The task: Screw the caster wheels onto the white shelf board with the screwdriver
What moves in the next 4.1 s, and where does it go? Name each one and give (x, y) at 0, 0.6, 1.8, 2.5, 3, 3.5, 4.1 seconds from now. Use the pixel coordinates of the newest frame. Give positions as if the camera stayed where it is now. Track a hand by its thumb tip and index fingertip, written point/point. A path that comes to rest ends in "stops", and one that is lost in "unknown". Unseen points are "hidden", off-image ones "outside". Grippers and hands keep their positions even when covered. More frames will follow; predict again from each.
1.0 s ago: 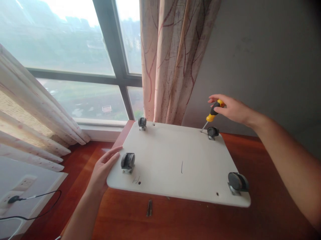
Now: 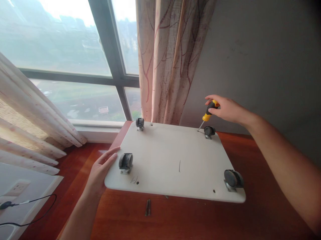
yellow and black screwdriver: (208, 114) (209, 115) (258, 160) (278, 184) (302, 196) (293, 194) (286, 187)
dark metal screw: (167, 197) (167, 197) (167, 197) (189, 198) (211, 198) (216, 197) (219, 189)
left hand: (120, 155)/(119, 148) (120, 155)/(119, 149) (153, 208)/(162, 202) (183, 211)/(189, 208) (211, 198)/(215, 199) (217, 198)/(221, 198) (220, 192)/(224, 191)
right hand: (208, 109)/(204, 101) (208, 108)/(211, 104) (266, 154)/(265, 135) (286, 178)/(282, 153) (312, 189)/(311, 160) (304, 190)/(296, 160) (289, 183)/(284, 156)

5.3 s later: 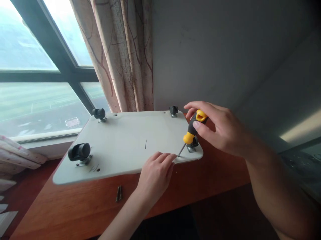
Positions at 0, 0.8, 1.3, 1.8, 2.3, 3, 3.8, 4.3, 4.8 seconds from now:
yellow and black screwdriver: (192, 131) (192, 129) (191, 130) (192, 131) (192, 132) (192, 133) (191, 133) (194, 134) (188, 138)
left hand: (172, 162)/(176, 158) (173, 169)/(178, 167) (172, 169)/(178, 167) (172, 170)/(178, 168) (171, 170)/(178, 168) (160, 190)/(170, 184) (116, 204)/(122, 195) (117, 201)/(124, 196) (122, 197)/(126, 195)
right hand: (193, 125)/(184, 111) (189, 120)/(188, 109) (190, 125)/(187, 110) (192, 124)/(186, 108) (191, 125)/(186, 107) (196, 129)/(186, 106) (188, 124)/(189, 112) (195, 122)/(198, 109) (188, 128)/(190, 117)

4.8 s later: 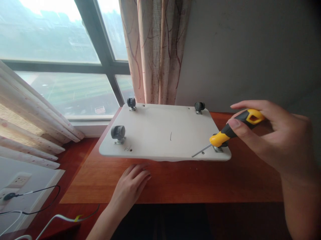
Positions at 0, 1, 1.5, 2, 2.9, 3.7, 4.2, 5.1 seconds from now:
yellow and black screwdriver: (228, 132) (153, 126) (137, 121) (129, 124) (115, 126) (109, 120) (107, 122) (110, 121)
dark metal screw: hidden (126, 152) (129, 149) (124, 152) (129, 154) (133, 152) (137, 152) (137, 151)
left hand: (147, 175)/(150, 175) (126, 155)/(126, 151) (128, 151)/(130, 148) (128, 151)/(129, 149) (128, 127)/(109, 106) (121, 118)/(93, 89) (107, 108)/(87, 87) (106, 106)/(91, 88)
right hand: (230, 121)/(233, 110) (152, 112)/(153, 99) (130, 108)/(129, 93) (120, 118)/(117, 105) (91, 132)/(101, 91) (228, 148)/(225, 142) stops

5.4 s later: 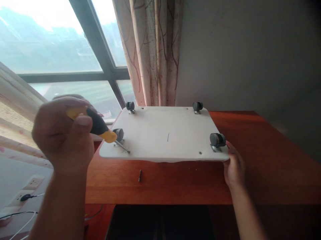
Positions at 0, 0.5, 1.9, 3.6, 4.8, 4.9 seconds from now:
yellow and black screwdriver: (101, 129) (104, 128) (106, 127) (103, 128) (106, 129) (109, 129)
left hand: (95, 117)/(84, 103) (99, 114)/(95, 104) (104, 114)/(92, 100) (109, 117)/(85, 103) (95, 118)/(91, 102) (114, 120)/(94, 104)

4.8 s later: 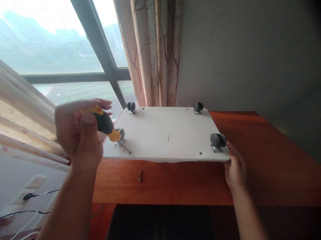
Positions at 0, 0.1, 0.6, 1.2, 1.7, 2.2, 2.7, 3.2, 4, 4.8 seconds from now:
left hand: (98, 118)/(94, 103) (116, 120)/(96, 104) (123, 117)/(105, 102) (96, 111)/(93, 96) (102, 112)/(100, 99) (111, 115)/(103, 98) (104, 113)/(96, 99) (103, 117)/(101, 100) (102, 121)/(92, 100) (111, 121)/(97, 98)

